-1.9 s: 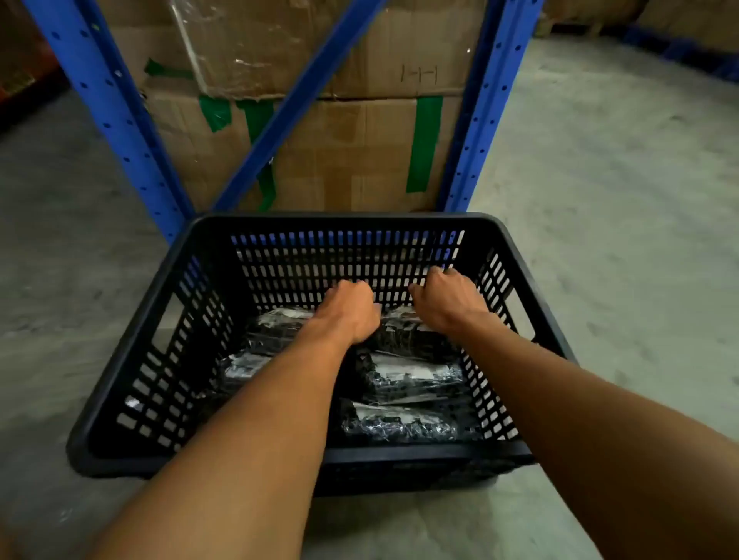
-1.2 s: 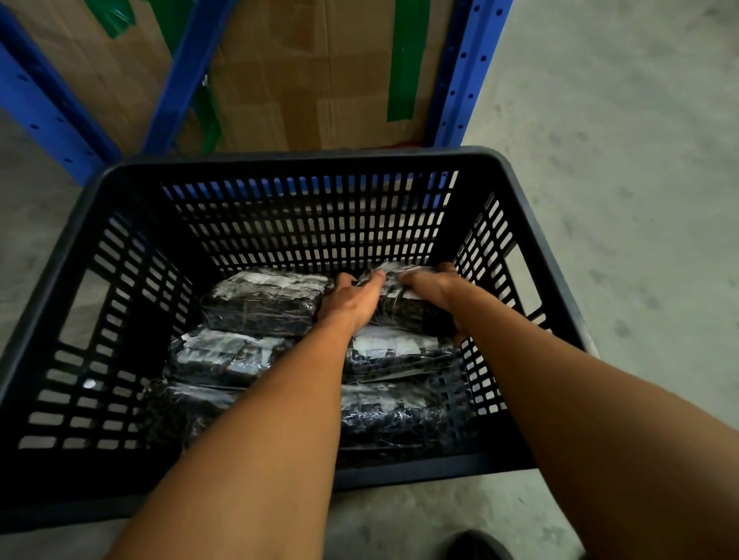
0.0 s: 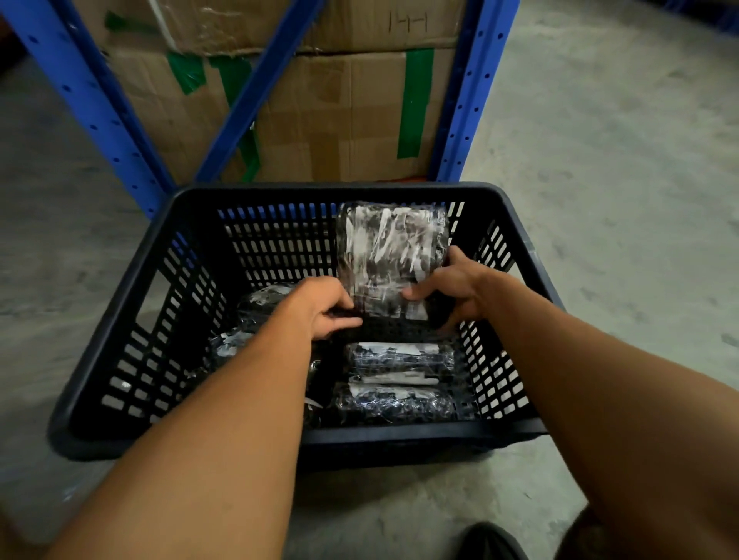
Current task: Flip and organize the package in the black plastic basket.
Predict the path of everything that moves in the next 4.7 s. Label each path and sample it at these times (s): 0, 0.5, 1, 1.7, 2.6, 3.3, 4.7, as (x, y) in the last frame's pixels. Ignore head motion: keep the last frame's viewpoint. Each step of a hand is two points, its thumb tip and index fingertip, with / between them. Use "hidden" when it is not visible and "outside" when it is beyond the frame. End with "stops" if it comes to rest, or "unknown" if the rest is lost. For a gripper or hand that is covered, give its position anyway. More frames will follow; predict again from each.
black wrapped package with white label: (393, 260) (390, 250) (389, 259) (409, 298) (404, 351) stops
black wrapped package with white label: (398, 360) (398, 360) (398, 360) (398, 360) (408, 358) (408, 289) (401, 285)
left hand: (352, 310)/(355, 291) (345, 244)/(362, 237) (344, 276)/(353, 236) (389, 315)/(371, 278) (386, 343)/(360, 334) (383, 272)/(368, 285) (393, 308)/(381, 301)
right hand: (402, 302)/(424, 264) (433, 275)/(438, 216) (421, 254)/(423, 259) (414, 308)/(435, 304) (420, 350)/(434, 364) (462, 211)/(449, 280) (405, 295)/(429, 293)

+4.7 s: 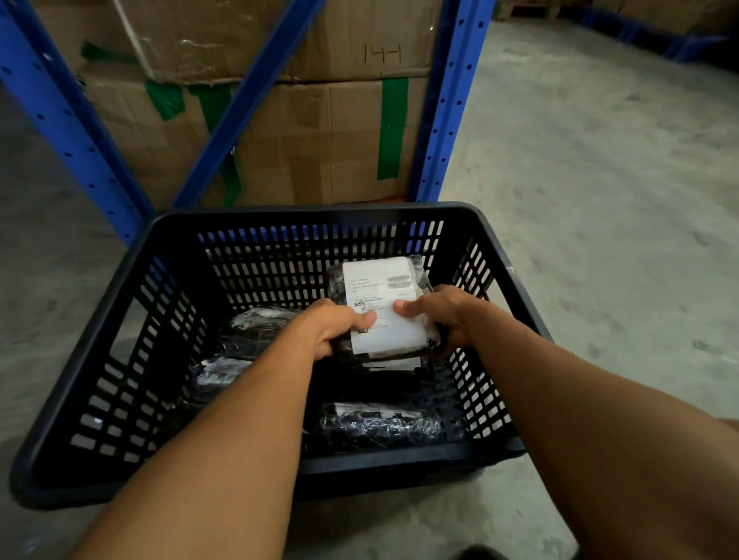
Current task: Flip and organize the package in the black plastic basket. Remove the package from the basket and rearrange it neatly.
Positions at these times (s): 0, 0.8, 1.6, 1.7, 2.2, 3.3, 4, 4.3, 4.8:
black wrapped package with white label: (383, 307) (391, 317) (391, 348) stops
black wrapped package with white label: (379, 423) (379, 423) (379, 423) (381, 424) (377, 350) (387, 293) (392, 300) (395, 301) (408, 298)
left hand: (378, 327)/(365, 320) (386, 331)/(371, 330) (346, 389)/(325, 393) (353, 394)/(328, 400) (344, 292)/(333, 309) (375, 296)/(340, 283) (376, 306)/(357, 302) (349, 280)/(332, 288) (244, 313)/(213, 322)
right hand: (389, 314)/(413, 311) (399, 324)/(408, 328) (389, 400)/(415, 411) (383, 403)/(403, 409) (399, 251)/(424, 321) (395, 291)/(415, 290) (405, 298)/(419, 296) (412, 285)/(435, 272) (288, 315)/(309, 319)

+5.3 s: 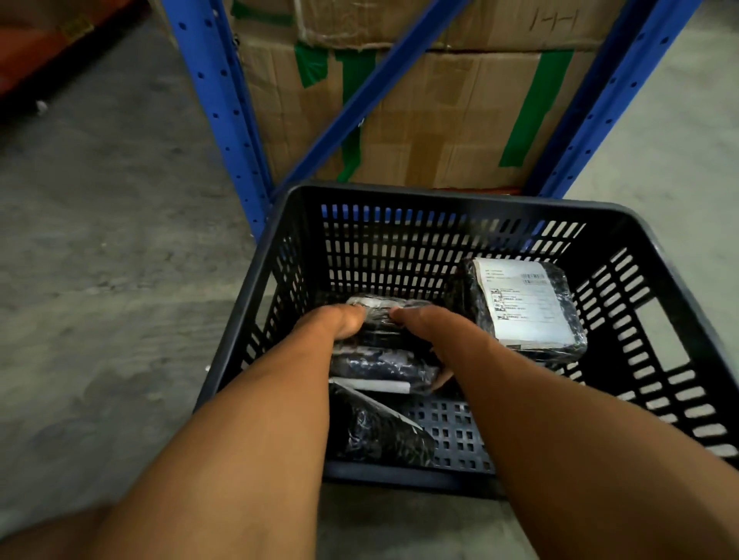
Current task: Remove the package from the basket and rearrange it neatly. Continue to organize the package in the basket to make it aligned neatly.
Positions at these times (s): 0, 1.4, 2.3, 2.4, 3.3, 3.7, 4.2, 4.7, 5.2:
black wrapped package with white label: (379, 320) (440, 256) (433, 265) (427, 281) (388, 322) (387, 326) (384, 399) stops
black wrapped package with white label: (381, 368) (381, 368) (381, 368) (381, 368) (381, 368) (381, 368) (401, 418) (427, 410) (425, 344)
left hand: (363, 302)/(338, 312) (370, 218)/(370, 223) (402, 278)/(392, 264) (389, 290)/(381, 260) (368, 331)/(349, 321) (367, 335)/(347, 329) (370, 377)/(343, 360) (381, 356)/(349, 355) (382, 301)/(356, 303)
right hand: (389, 309)/(421, 320) (435, 273)/(464, 215) (464, 285)/(441, 261) (460, 302)/(438, 288) (401, 336)/(412, 329) (401, 336)/(416, 336) (416, 394)/(430, 405) (455, 373)/(463, 394) (463, 272)/(470, 309)

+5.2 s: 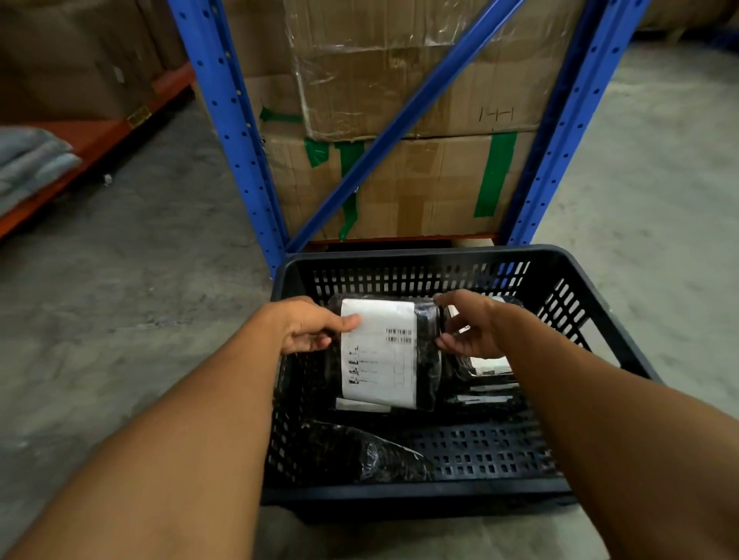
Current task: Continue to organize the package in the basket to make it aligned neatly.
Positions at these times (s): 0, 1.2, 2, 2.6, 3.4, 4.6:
black wrapped package with white label: (383, 353) (373, 335) (360, 353) (364, 344) (367, 384) (367, 384)
black wrapped package with white label: (367, 455) (367, 455) (367, 455) (367, 455) (387, 456) (394, 328)
left hand: (363, 327)/(347, 330) (355, 342)/(339, 333) (335, 372)/(333, 368) (340, 362)/(324, 353) (344, 422)/(330, 413) (331, 272)/(321, 311)
right hand: (431, 304)/(438, 334) (392, 337)/(418, 313) (384, 360)/(395, 357) (388, 347)/(401, 349) (379, 434)/(408, 448) (457, 283)/(431, 349)

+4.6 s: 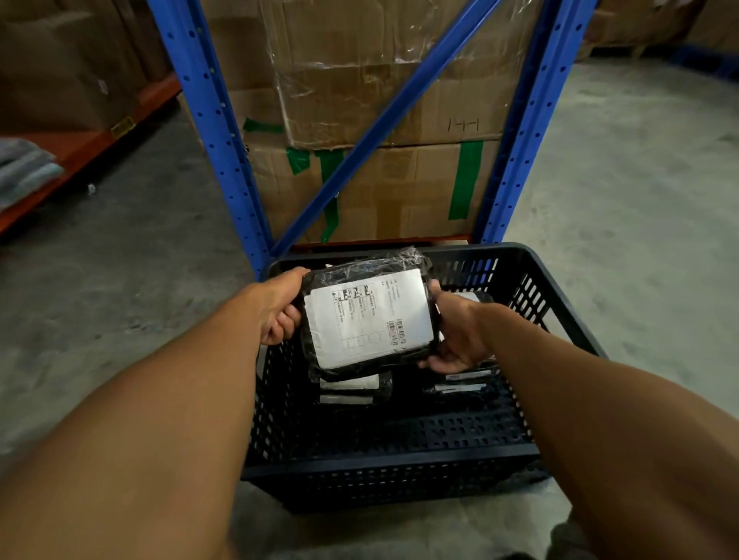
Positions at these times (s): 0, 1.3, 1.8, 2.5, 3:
black wrapped package with white label: (368, 316) (370, 342) (359, 347) (347, 334) (352, 341)
left hand: (312, 270)/(302, 305) (358, 354)/(352, 353) (351, 362)/(333, 349) (341, 347)/(325, 347) (352, 348)/(341, 363)
right hand: (429, 278)/(407, 339) (371, 350)/(390, 343) (360, 354)/(394, 346) (349, 341)/(384, 339) (355, 341)/(384, 356)

